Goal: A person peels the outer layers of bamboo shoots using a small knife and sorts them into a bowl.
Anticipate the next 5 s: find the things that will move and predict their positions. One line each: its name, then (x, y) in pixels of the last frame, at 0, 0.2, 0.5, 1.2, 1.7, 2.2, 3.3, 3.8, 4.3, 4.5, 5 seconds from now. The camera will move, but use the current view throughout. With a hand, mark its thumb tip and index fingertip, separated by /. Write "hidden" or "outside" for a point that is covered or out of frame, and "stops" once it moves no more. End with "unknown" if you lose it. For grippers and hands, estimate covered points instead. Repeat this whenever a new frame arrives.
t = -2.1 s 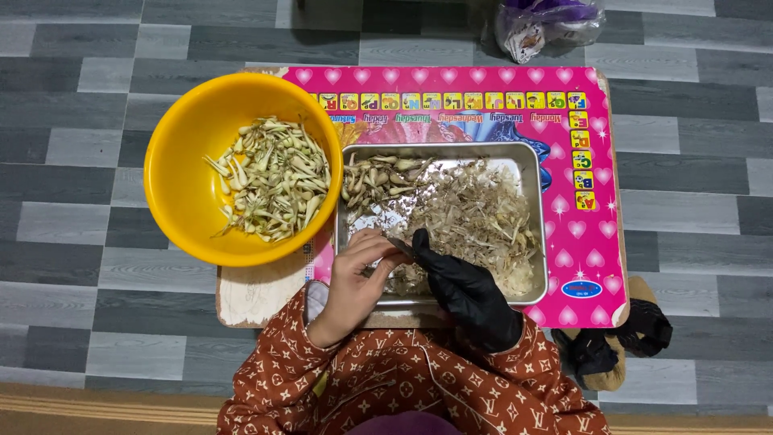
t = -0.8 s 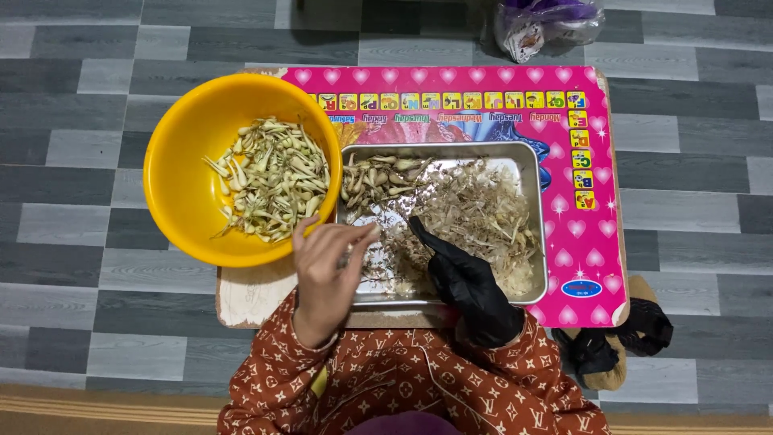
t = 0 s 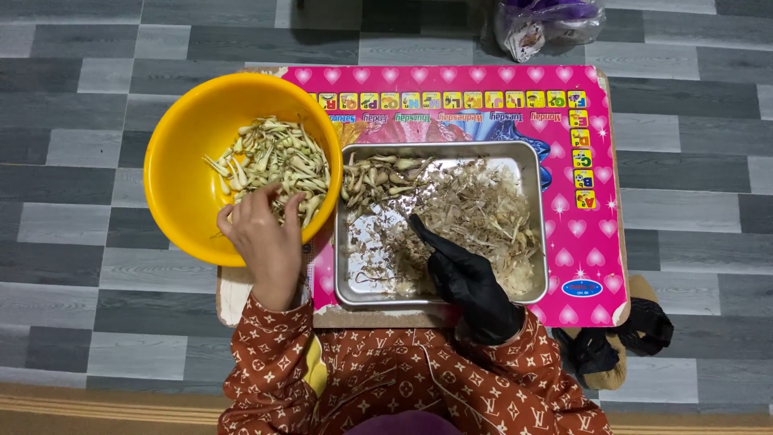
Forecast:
small knife with yellow handle: (424, 240) (428, 236) (429, 237) (428, 236) (423, 238) (416, 241) (421, 250) (419, 252) (420, 257) stops
small pale bamboo shoot: hidden hidden hidden (395, 224) (401, 233) (395, 225) (400, 238) (401, 239) (402, 241) stops
left hand: (303, 194)/(282, 190) (324, 191)/(305, 174) (366, 233)/(384, 209) (392, 231)/(400, 219) (397, 238)/(406, 227) (386, 226)/(391, 212) (403, 240)/(406, 228) (400, 242)/(409, 225) (400, 245)/(412, 226) (400, 247)/(410, 224) (403, 252)/(406, 233)
right hand: (434, 259)/(419, 232) (440, 254)/(423, 227) (441, 250)/(424, 226) (440, 253)/(427, 216) (440, 251)/(418, 229) (429, 239)/(413, 218) (439, 262)/(414, 246) (437, 262)/(412, 250) (431, 271)/(410, 252) (430, 272)/(411, 253) (428, 277)/(409, 264)

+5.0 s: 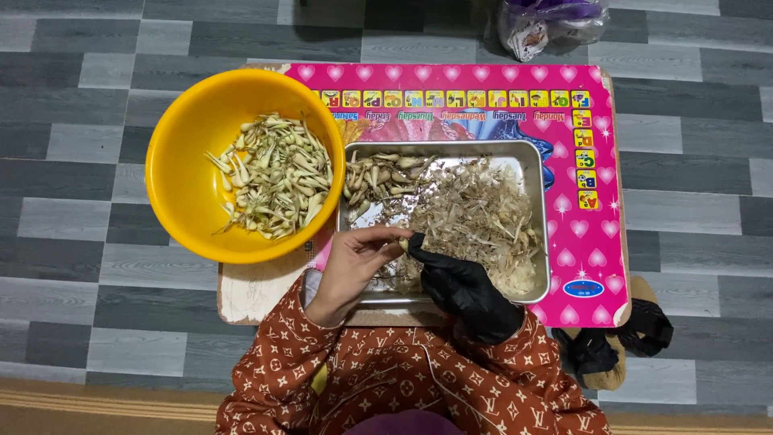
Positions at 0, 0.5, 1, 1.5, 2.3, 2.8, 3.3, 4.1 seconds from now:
right hand: (430, 275)/(411, 262) (431, 275)/(412, 251) (432, 273)/(416, 256) (433, 276)/(415, 256) (440, 259)/(415, 246) stops

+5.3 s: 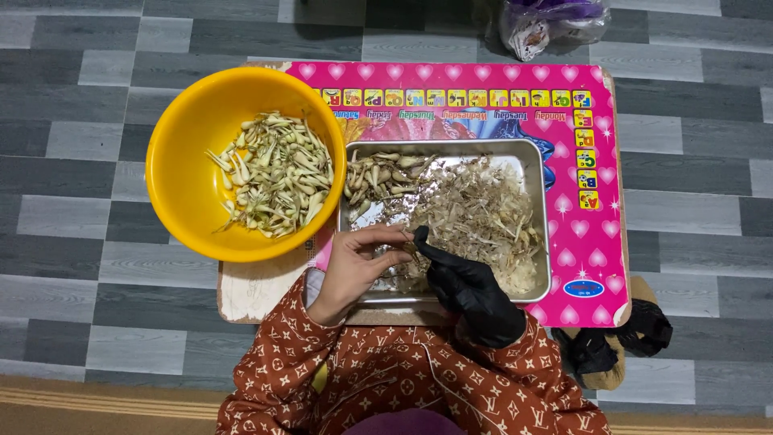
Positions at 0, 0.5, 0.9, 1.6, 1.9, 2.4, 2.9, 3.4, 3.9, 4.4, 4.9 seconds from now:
right hand: (438, 273)/(418, 247) (436, 277)/(419, 256) (443, 261)/(418, 249) (442, 267)/(420, 252) (445, 261)/(422, 246) (434, 279)/(419, 245) (425, 283)/(414, 263) (439, 270)/(420, 250) (442, 255)/(422, 228) (446, 260)/(426, 233) (436, 274)/(425, 244)

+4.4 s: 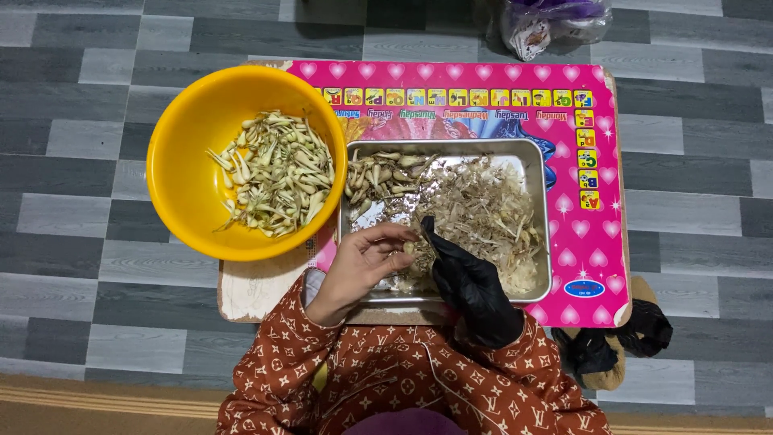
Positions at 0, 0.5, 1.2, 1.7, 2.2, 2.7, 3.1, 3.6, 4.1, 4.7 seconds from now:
small knife with yellow handle: (434, 249) (428, 254) (438, 244) (438, 245) (443, 241) (453, 237) (462, 234) (416, 260) stops
left hand: (412, 257)/(414, 232) (414, 259)/(415, 232) (410, 255)/(418, 237) (409, 257)/(418, 235) (411, 251)/(421, 237) (405, 249)/(422, 235) (402, 249)/(421, 236) (404, 257)/(411, 235) (408, 257)/(415, 254) (406, 260)/(412, 265)
right hand: (447, 260)/(428, 233) (437, 274)/(426, 244) (445, 254)/(427, 227) (449, 260)/(434, 234) (451, 254)/(434, 225) (458, 249)/(447, 223) (467, 242)/(456, 215) (443, 267)/(429, 234) (440, 282)/(420, 261) (432, 284)/(416, 259)

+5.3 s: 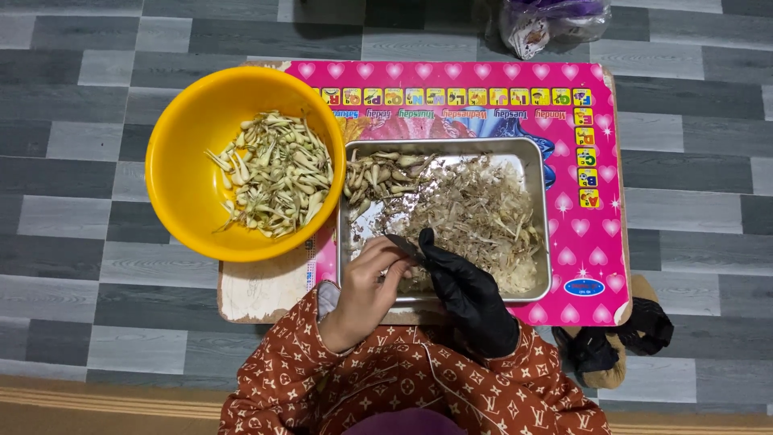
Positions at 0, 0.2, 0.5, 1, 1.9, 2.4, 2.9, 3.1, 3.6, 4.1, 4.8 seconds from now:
small knife with yellow handle: (414, 253) (415, 253) (412, 253) (416, 251) (434, 251) (428, 254) (418, 256) (418, 256) (418, 255) (425, 249) (423, 256)
right hand: (432, 275)/(422, 250) (440, 266)/(426, 237) (442, 272)/(425, 241) (433, 274)/(429, 250) (449, 264)/(431, 261) (437, 276)/(423, 245) (429, 278)/(417, 248) (426, 276)/(416, 248) (434, 274)/(421, 256) (444, 260)/(424, 254) (428, 285)/(424, 243)

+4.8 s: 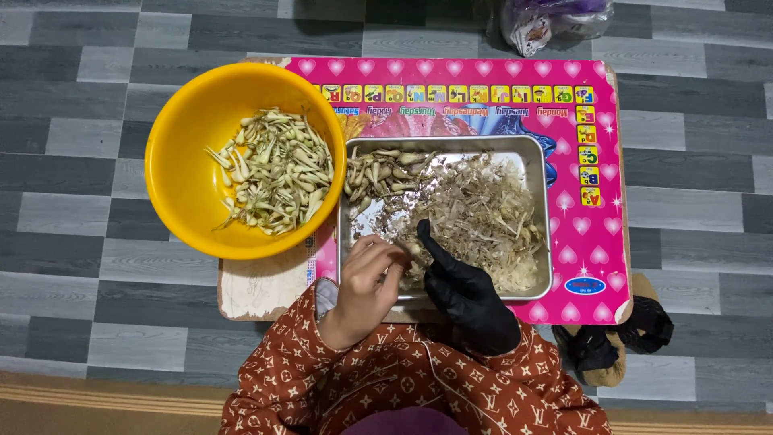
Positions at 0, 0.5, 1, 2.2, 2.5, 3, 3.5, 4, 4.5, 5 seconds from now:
small knife with yellow handle: (424, 255) (419, 254) (416, 254) (437, 252) (439, 251) (441, 253) (421, 255) (448, 252) (429, 262) (428, 260)
small pale bamboo shoot: (405, 257) (408, 256) (410, 263) (422, 259) (421, 259) (420, 255) (413, 260) (420, 259) (417, 266) (413, 265)
left hand: (403, 257)/(411, 267) (405, 259)/(415, 265) (410, 266)/(416, 272) (416, 260)/(424, 262) (415, 258)/(424, 264) (414, 254)/(423, 266) (413, 264)/(423, 270) stops
right hand: (429, 283)/(425, 241) (432, 277)/(425, 246) (423, 279)/(425, 244) (448, 265)/(434, 261) (451, 262)/(432, 266) (449, 267)/(432, 261) (431, 277)/(428, 249) (439, 283)/(426, 249) (447, 276)/(423, 248) (445, 285)/(425, 251)

